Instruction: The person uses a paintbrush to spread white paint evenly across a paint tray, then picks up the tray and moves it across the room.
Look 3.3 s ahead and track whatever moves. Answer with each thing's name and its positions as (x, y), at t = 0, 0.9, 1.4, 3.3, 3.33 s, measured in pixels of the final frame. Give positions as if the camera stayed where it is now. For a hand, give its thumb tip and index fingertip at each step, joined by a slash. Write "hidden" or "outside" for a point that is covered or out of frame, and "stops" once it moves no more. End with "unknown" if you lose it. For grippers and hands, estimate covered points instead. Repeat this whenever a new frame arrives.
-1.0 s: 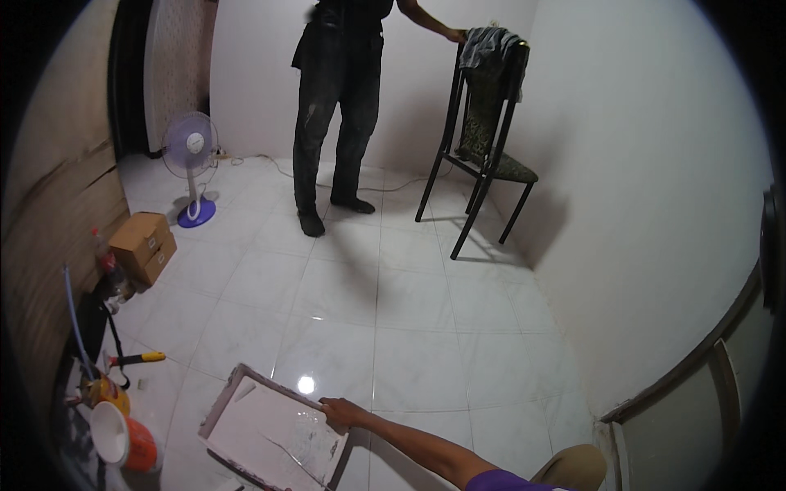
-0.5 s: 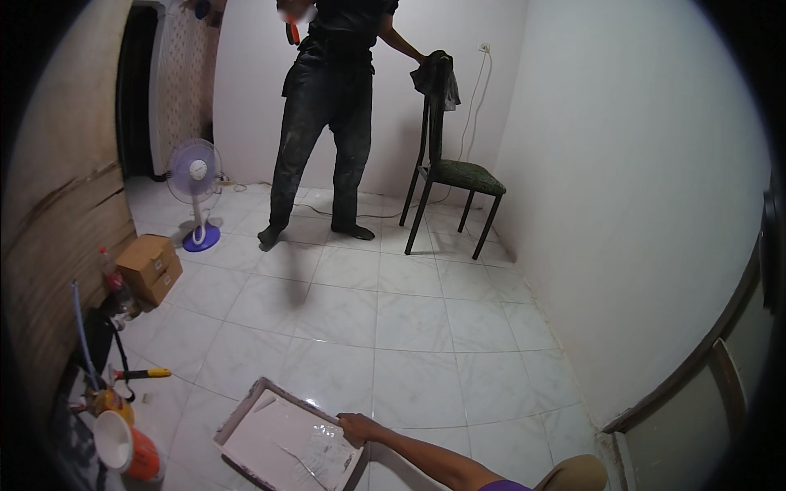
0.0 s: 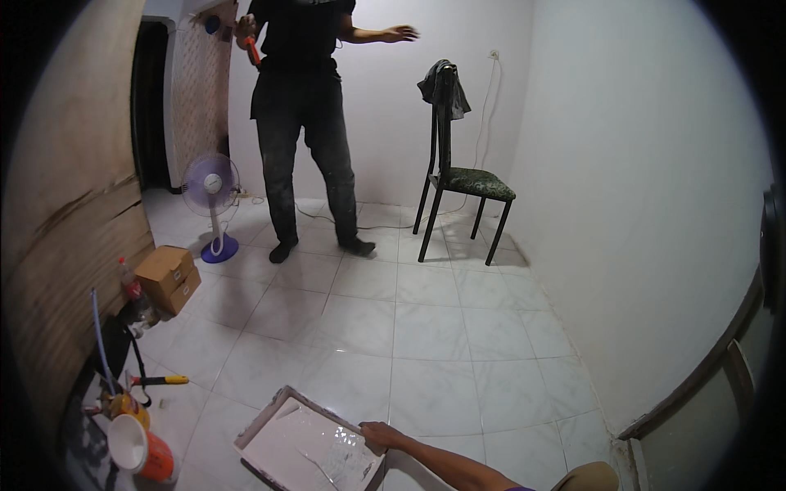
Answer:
paint tray with white paint: (312, 447) (345, 437) (374, 430) (412, 445) (414, 443)
paint roller with orange handle: (329, 479) outside (379, 477) (370, 417) (373, 413)
left hand: outside (338, 486)/(322, 469) (348, 469)/(337, 449) (222, 444)/(230, 437) (219, 445)/(228, 438)
right hand: (361, 427)/(360, 431) (406, 421)/(407, 428) (433, 428)/(432, 435) (391, 489)/(395, 489) (390, 489)/(394, 489)

